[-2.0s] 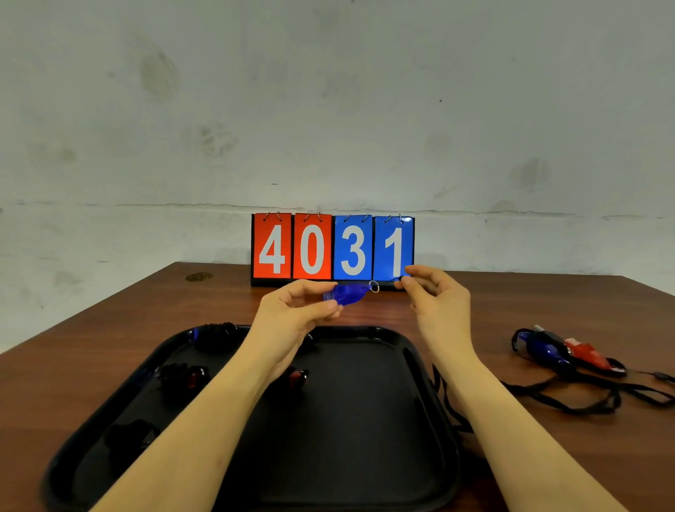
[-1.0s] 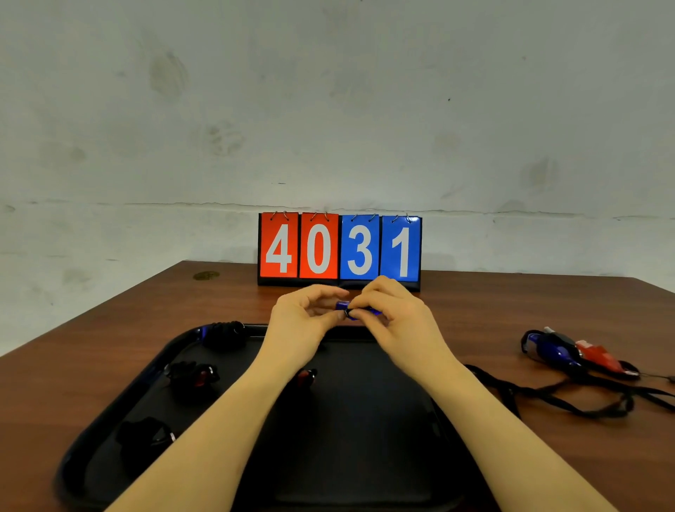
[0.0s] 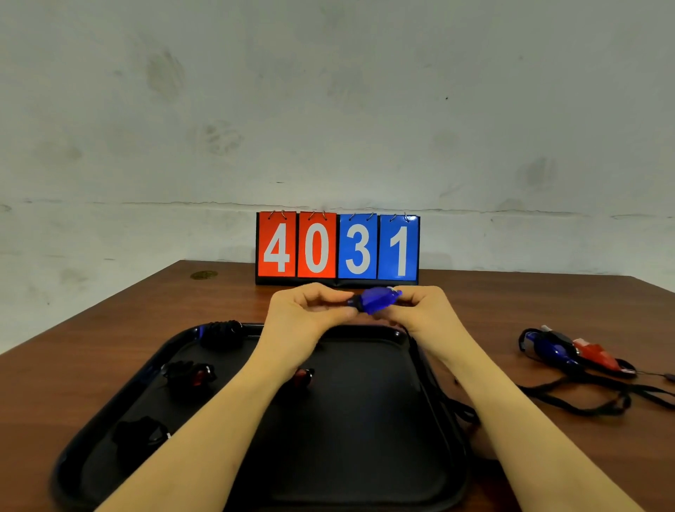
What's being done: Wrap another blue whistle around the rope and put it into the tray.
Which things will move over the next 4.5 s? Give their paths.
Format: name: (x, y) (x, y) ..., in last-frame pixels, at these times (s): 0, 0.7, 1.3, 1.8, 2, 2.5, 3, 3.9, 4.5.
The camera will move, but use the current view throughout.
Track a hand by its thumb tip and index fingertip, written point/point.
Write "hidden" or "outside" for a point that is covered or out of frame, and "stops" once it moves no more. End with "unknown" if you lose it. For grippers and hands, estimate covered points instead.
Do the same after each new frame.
blue whistle with black lanyard: (373, 300) (348, 298) (352, 311) (376, 328) (379, 315) (352, 293) (348, 308) (378, 324) (352, 292)
left hand: (352, 312)/(355, 295) (334, 305)/(340, 285) (339, 311)/(349, 300) (354, 327)/(367, 317) (355, 320)/(365, 305) (337, 302)/(339, 290) (336, 312)/(343, 302) (352, 319)/(367, 305) (338, 302)/(341, 289)
right hand: (371, 307)/(365, 297) (363, 299)/(359, 297) (356, 304)/(354, 299) (369, 301)/(366, 294) (377, 297)/(372, 289) (363, 310)/(356, 317) (363, 304)/(359, 304) (375, 300)/(372, 294) (360, 309)/(353, 321)

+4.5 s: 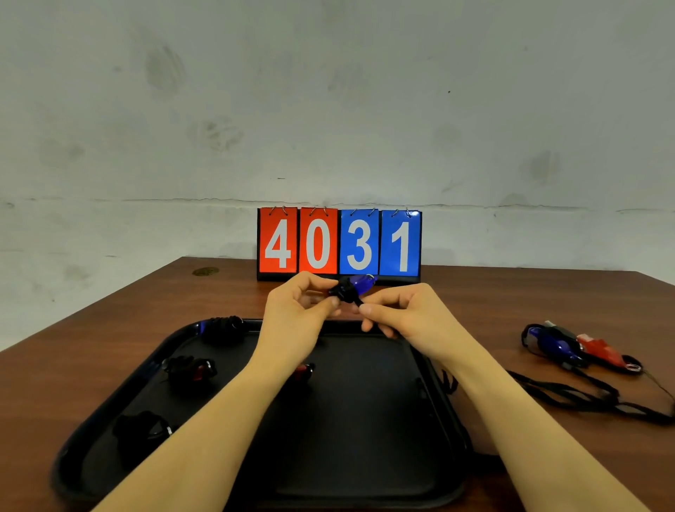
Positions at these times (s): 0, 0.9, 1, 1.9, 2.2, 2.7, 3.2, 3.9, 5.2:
blue whistle with black lanyard: (352, 287) (357, 305) (358, 304) (364, 295) (348, 284) (341, 293) (355, 307) (364, 297) (350, 295)
left hand: (339, 297)/(341, 283) (338, 307)/(350, 294) (346, 309)/(353, 291) (363, 303)/(358, 282) (350, 290)/(343, 275) (341, 296)/(332, 278) (358, 310)/(354, 286) (360, 302)/(362, 285) (360, 304)/(361, 274)
right hand: (360, 304)/(354, 316) (370, 293)/(360, 285) (370, 293)/(362, 284) (381, 291)/(370, 281) (363, 298)/(357, 299) (358, 304)/(354, 298) (370, 298)/(364, 291) (379, 292)/(372, 289) (363, 294)/(366, 286)

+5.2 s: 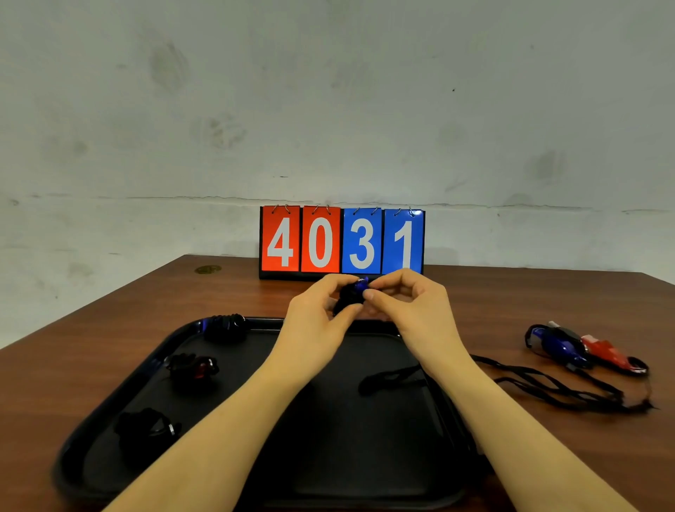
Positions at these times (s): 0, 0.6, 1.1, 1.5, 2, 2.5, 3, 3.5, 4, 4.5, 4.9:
blue whistle with black lanyard: (352, 293) (353, 290) (353, 296) (354, 301) (354, 303) (362, 304) (359, 302) (363, 303) (360, 294) (351, 300) (346, 295)
left hand: (362, 303)/(363, 272) (364, 301)/(368, 272) (361, 306)/(368, 280) (367, 307)/(370, 291) (366, 307)/(366, 294) (374, 310)/(372, 292) (369, 307)/(362, 290) (374, 308)/(365, 292) (368, 298)/(363, 276) (362, 306)/(359, 276) (361, 302)/(357, 282)
right hand: (365, 292)/(369, 284) (370, 289)/(370, 282) (372, 293)/(368, 284) (368, 300)/(365, 296) (365, 300)/(362, 301) (367, 304)/(375, 303) (366, 301)/(365, 303) (367, 299)/(362, 290) (377, 286)/(373, 290) (371, 297)/(373, 297) (371, 293)/(373, 297)

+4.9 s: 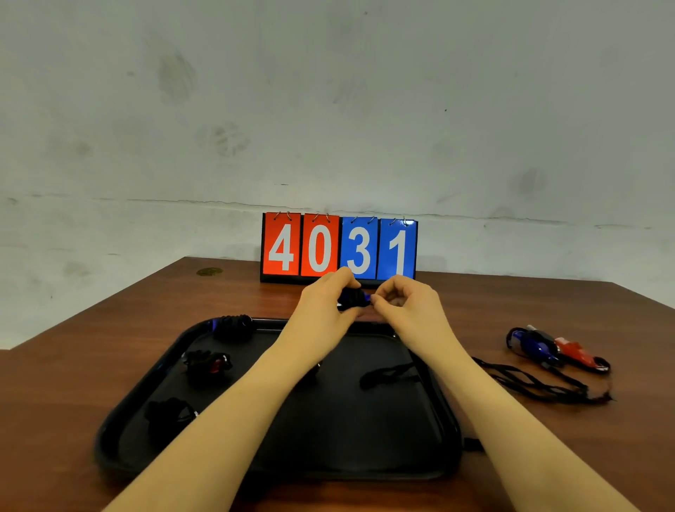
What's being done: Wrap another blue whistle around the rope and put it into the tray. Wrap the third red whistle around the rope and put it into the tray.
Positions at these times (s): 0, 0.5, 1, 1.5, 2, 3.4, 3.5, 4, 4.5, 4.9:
blue whistle with black lanyard: (353, 299) (317, 357) (284, 431) (292, 433) stops
red whistle with black lanyard: (576, 353) (576, 353) (576, 353) (576, 353) (577, 353) (521, 377) (506, 374) (451, 368) (435, 349) (423, 336)
left hand: (364, 305)/(360, 287) (324, 368)/(334, 329) (295, 432)/(309, 396) (304, 404)/(310, 376) (406, 362)/(405, 352) (337, 291)/(341, 276) (331, 290)/(334, 273) (382, 319)/(379, 314) (424, 363)/(423, 345) (418, 326)/(409, 299)
right hand: (372, 297)/(374, 300) (356, 357)/(347, 349) (323, 421)/(309, 422) (348, 400)/(331, 396) (446, 353)/(428, 346) (409, 318)/(419, 341) (400, 302)/(404, 324) (408, 271)/(400, 281) (437, 365)/(433, 357) (419, 314)/(426, 317)

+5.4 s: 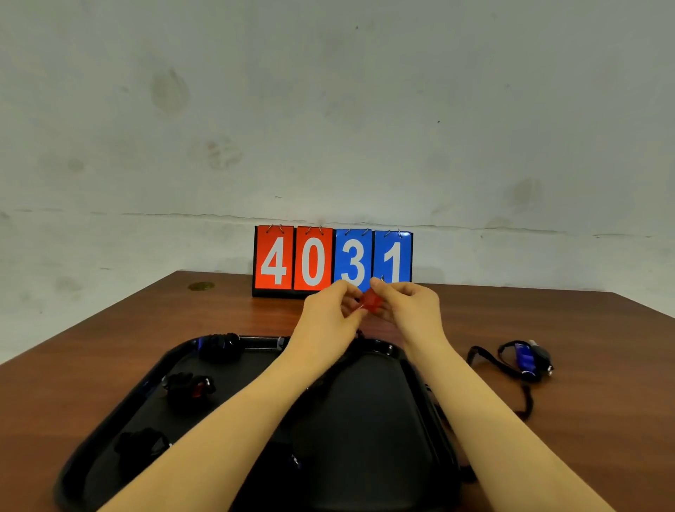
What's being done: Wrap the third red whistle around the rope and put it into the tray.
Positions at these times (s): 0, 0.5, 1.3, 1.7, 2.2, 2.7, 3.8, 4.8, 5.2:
red whistle with black lanyard: (370, 301) (356, 303) (335, 291) (353, 290) (341, 298) (347, 326) (349, 287) (363, 323) (372, 317)
left hand: (367, 302)/(364, 288) (344, 298)/(349, 289) (319, 287)/(323, 276) (337, 299)/(339, 287) (330, 296)/(326, 287) (338, 314)/(346, 302) (330, 297)/(328, 284) (344, 317)/(351, 307) (348, 315)/(354, 303)
right hand: (371, 279)/(371, 291) (367, 286)/(362, 293) (405, 287)/(383, 283) (386, 293)/(383, 294) (335, 328)/(326, 327) (345, 316)/(336, 310) (348, 314)/(345, 314) (368, 292)/(363, 287) (371, 290)/(366, 289)

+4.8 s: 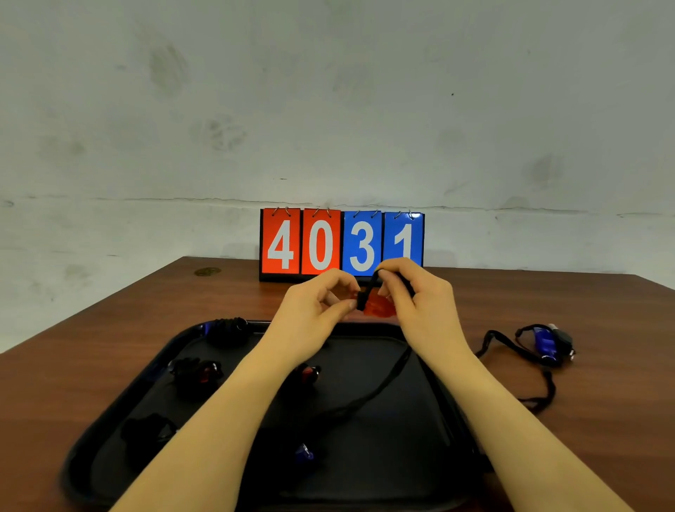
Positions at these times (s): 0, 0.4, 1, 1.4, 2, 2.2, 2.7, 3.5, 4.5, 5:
red whistle with black lanyard: (377, 304) (386, 297) (353, 270) (351, 276) (372, 299) (380, 303) (373, 277) (357, 287) (380, 284) (351, 273)
left hand: (356, 299)/(363, 288) (360, 297)/(366, 284) (333, 274)/(331, 264) (335, 276)/(336, 266) (353, 298)/(359, 288) (357, 299)/(364, 288) (349, 282)/(350, 267) (341, 283)/(345, 274) (353, 291)/(357, 279) (332, 277)/(330, 269)
right hand: (380, 272)/(375, 268) (384, 270)/(379, 269) (355, 297)/(349, 301) (365, 281)/(359, 273) (374, 282)/(367, 274) (380, 277)/(378, 270) (366, 287)/(361, 288) (372, 279)/(367, 275) (381, 280)/(372, 285) (366, 294)/(357, 290)

